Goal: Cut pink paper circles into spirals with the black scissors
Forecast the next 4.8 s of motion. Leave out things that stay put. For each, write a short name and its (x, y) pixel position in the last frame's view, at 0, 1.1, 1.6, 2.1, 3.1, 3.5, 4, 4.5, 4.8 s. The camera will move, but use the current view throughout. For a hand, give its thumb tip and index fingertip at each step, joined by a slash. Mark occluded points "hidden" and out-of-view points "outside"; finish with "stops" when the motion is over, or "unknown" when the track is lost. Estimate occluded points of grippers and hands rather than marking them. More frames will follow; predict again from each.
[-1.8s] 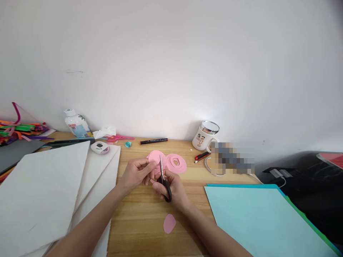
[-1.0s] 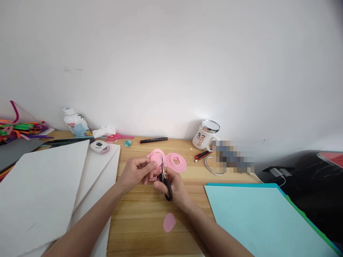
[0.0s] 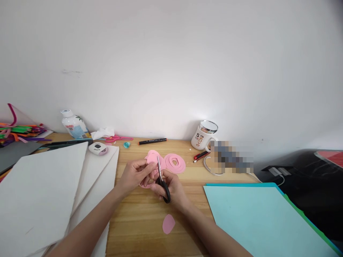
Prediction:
black scissors: (162, 181) (168, 176) (168, 174) (168, 175) (198, 160) (192, 159) (177, 165) (174, 171) (162, 182)
pink paper spiral: (152, 167) (149, 176) (148, 175) (147, 175) (179, 150) (175, 160) stops
pink paper circle: (154, 159) (154, 159) (154, 159) (154, 159) (162, 165) (158, 164) (149, 152) (157, 159) (148, 152)
left hand: (156, 164)/(152, 177) (154, 166)/(148, 177) (145, 157)/(142, 166) (145, 155)/(140, 168) (157, 178)/(164, 165) (157, 176)/(160, 169) (141, 154)/(143, 155) (160, 167)/(156, 182) (153, 161)/(149, 179)
right hand: (150, 188)/(155, 182) (156, 175)/(161, 176) (161, 174)/(165, 169) (157, 176)/(163, 169) (189, 156)/(197, 154) (187, 159)/(192, 154) (166, 164)/(170, 158) (161, 171)/(164, 168) (152, 189)/(153, 177)

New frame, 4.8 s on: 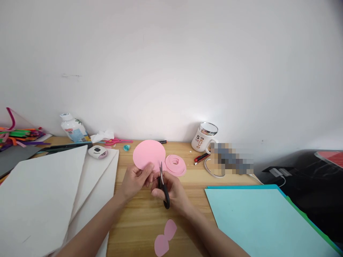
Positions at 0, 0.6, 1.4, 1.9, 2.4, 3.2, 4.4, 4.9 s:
left hand: (154, 164)/(150, 182) (158, 171)/(156, 178) (158, 171)/(155, 181) (159, 171)/(155, 183) (157, 171)/(155, 182) (158, 173)/(155, 182) stops
right hand: (153, 193)/(154, 181) (155, 192)/(156, 182) (154, 194)/(159, 182) (156, 187)/(160, 182) stops

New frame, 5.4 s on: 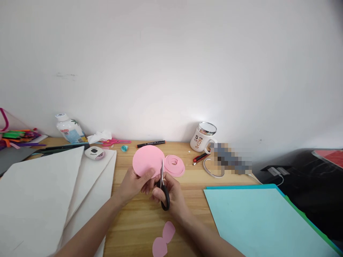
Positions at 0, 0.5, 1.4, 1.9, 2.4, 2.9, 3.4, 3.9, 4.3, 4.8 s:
left hand: (155, 169)/(152, 185) (157, 175)/(153, 185) (154, 169)/(147, 188) (157, 174)/(148, 188) (156, 173)/(151, 185) (155, 172)/(146, 186) (156, 171)/(145, 187) (156, 173)/(151, 184) (154, 172)/(145, 186) (153, 172)/(144, 185)
right hand: (152, 190)/(156, 185) (154, 191)/(159, 182) (153, 188)/(156, 182) (152, 190)/(159, 177) (154, 187)/(162, 180) stops

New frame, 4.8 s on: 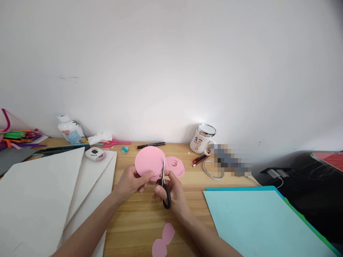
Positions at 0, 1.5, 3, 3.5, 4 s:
left hand: (154, 173)/(145, 186) (153, 172)/(143, 182) (153, 172)/(145, 183) (154, 172)/(146, 183) (156, 175)/(153, 184)

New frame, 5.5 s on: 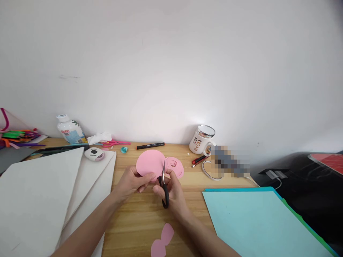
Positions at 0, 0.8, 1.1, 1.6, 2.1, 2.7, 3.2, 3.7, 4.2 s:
right hand: (153, 189)/(161, 175) (153, 187)/(161, 177) (151, 189)/(159, 177) (152, 191)/(159, 176) (152, 189)/(158, 180) (152, 189)/(157, 181) (154, 188)/(159, 177) stops

